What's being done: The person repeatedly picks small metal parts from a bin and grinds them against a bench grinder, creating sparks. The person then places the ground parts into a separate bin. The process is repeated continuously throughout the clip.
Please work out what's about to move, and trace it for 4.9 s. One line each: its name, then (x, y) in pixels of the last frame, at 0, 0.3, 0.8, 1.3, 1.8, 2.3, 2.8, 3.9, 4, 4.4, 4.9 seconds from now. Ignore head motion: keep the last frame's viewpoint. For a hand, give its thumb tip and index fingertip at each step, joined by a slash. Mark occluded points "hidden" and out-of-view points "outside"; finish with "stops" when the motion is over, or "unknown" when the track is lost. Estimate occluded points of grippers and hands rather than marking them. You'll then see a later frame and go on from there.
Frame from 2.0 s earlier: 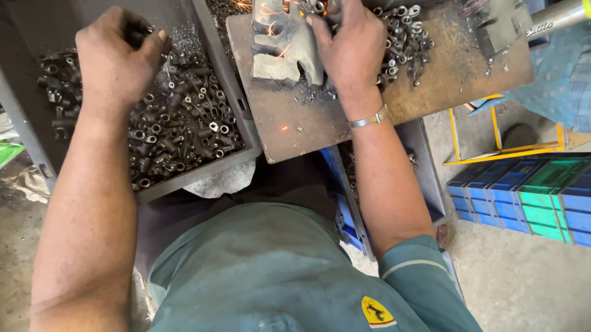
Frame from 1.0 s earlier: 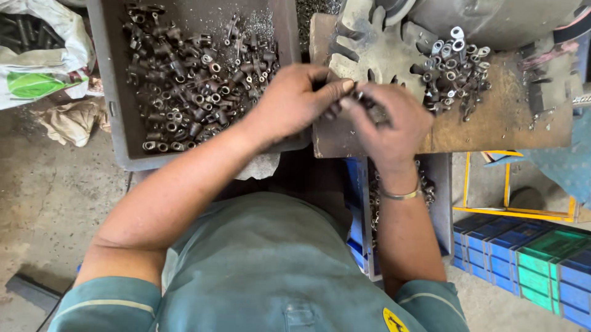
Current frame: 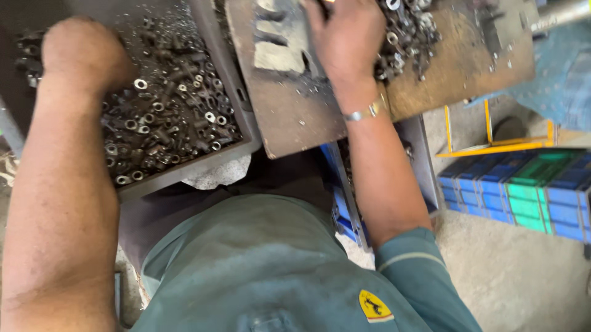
small metal rocker arm: (364, 15) (389, 27) hidden hidden hidden hidden hidden hidden hidden hidden hidden
small metal rocker arm: hidden (115, 20) (323, 61) (330, 35) (333, 12) (344, 21) (335, 19) hidden hidden hidden hidden
small metal rocker arm: hidden hidden hidden hidden hidden hidden (80, 31) (341, 17) (347, 21) (339, 21) hidden
left hand: (119, 64)/(104, 55) (118, 35)/(109, 21) (249, 73)/(242, 47) (100, 48)/(63, 43) (92, 60)/(63, 44) (93, 60)/(67, 46) (89, 49)/(81, 35) (161, 82)/(156, 69) (159, 84)/(153, 70) (156, 94)/(154, 70) (165, 94)/(172, 71)
right hand: (304, 3)/outside (369, 10)/outside (306, 61)/(327, 38) (311, 34)/(336, 13) (318, 16)/(340, 5) (324, 17)/(348, 10) (323, 27)/(348, 13) (325, 16)/(347, 9) stops

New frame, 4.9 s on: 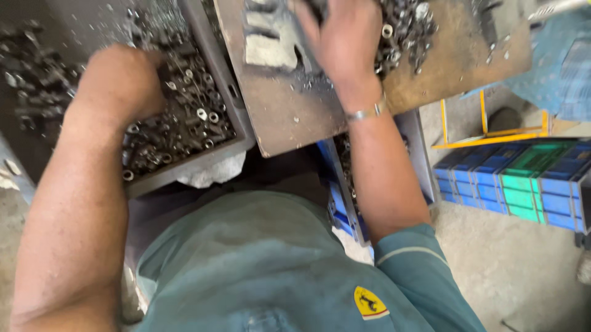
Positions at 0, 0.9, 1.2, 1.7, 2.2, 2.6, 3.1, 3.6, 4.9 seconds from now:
small metal rocker arm: hidden (304, 52) (298, 58) (315, 13) (335, 5) (340, 10) (338, 12) (316, 8) hidden
small metal rocker arm: hidden hidden hidden hidden hidden hidden hidden (139, 34) (327, 3)
left hand: (152, 90)/(158, 65) (169, 60)/(131, 36) (149, 44)/(120, 12) (152, 47)/(129, 24) (148, 46)/(121, 14) (137, 45)/(121, 21) (144, 52)/(127, 34) (139, 40)/(135, 32) (218, 42)/(215, 51)

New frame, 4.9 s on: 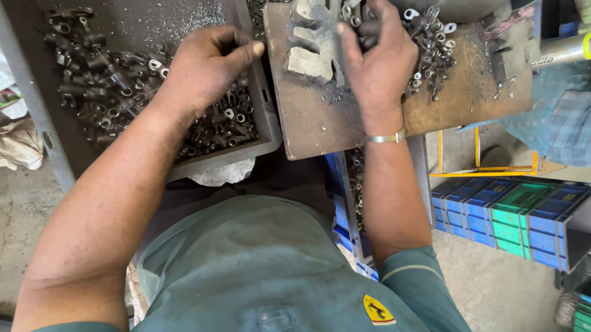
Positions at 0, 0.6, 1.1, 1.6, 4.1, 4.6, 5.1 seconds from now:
small metal rocker arm: (362, 28) (374, 29) (348, 34) hidden hidden hidden hidden
heap of small metal parts: (430, 48) (430, 48) (430, 48) (454, 58) hidden hidden hidden
right hand: (346, 26)/(372, 2) (356, 25)/(385, 20) (344, 39)/(361, 32) (356, 54)/(371, 19) unknown

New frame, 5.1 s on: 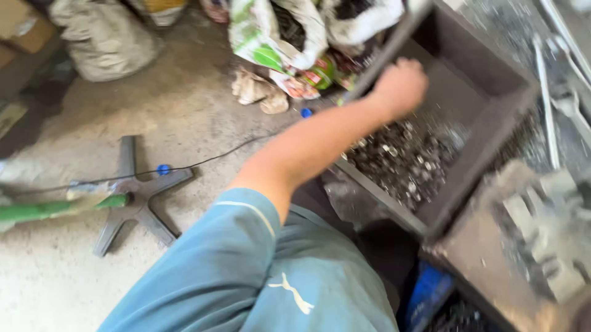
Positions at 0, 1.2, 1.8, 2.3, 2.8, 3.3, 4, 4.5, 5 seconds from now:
small metal rocker arm: hidden (450, 257) (521, 277) (583, 244) (587, 239) hidden hidden hidden hidden
small metal rocker arm: hidden hidden hidden (435, 107) hidden hidden (585, 250) (583, 255) (575, 245)
left hand: (411, 88)/(406, 84) (436, 245)/(457, 242) (463, 176)/(493, 177) (430, 116)/(438, 109) (430, 134)/(437, 114) unknown
right hand: (542, 276)/(569, 272) (438, 260)/(463, 255) (505, 260)/(537, 270) (566, 224)/outside (568, 212)/outside (557, 244)/(582, 255) (564, 235)/outside (570, 230)/(586, 249) (560, 225)/outside

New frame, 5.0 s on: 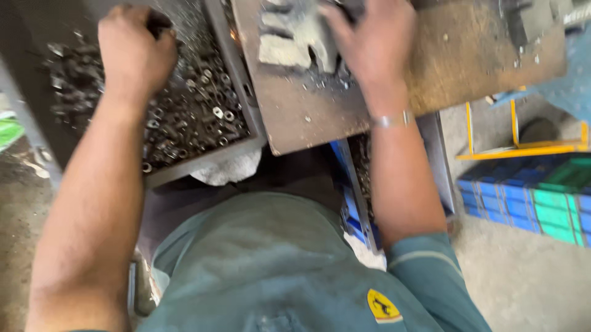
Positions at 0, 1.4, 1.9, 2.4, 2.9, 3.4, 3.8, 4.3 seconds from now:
small metal rocker arm: (159, 25) (371, 9) (365, 8) (362, 11) hidden hidden hidden hidden
small metal rocker arm: hidden hidden hidden (169, 45) (294, 52) (343, 16) (360, 16) hidden
left hand: (170, 27)/(161, 26) (196, 77)/(173, 71) (196, 77)/(179, 63) (194, 49)/(172, 48) (225, 50)/(228, 52) (208, 70)/(180, 54) (204, 67)/(183, 52) (200, 59)/(186, 47)
right hand: (326, 7)/outside (340, 2)/(366, 1) (334, 2)/outside (334, 4)/outside (287, 53)/(302, 36) (317, 13)/(344, 10) (332, 7)/(362, 7) unknown

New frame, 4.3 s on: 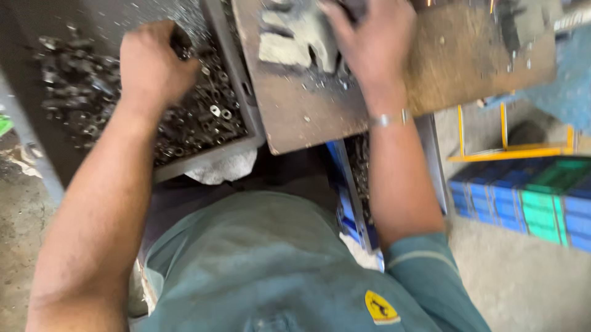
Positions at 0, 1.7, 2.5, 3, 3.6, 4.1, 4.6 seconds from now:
small metal rocker arm: hidden hidden (342, 17) (352, 5) (374, 9) hidden hidden
small metal rocker arm: hidden hidden hidden hidden (92, 33) (322, 63) (349, 8)
left hand: (196, 56)/(181, 44) (199, 95)/(193, 72) (84, 41)/(69, 40) (89, 57)/(48, 42) (106, 39)/(99, 23) (250, 76)/(239, 48) (100, 54)/(59, 35)

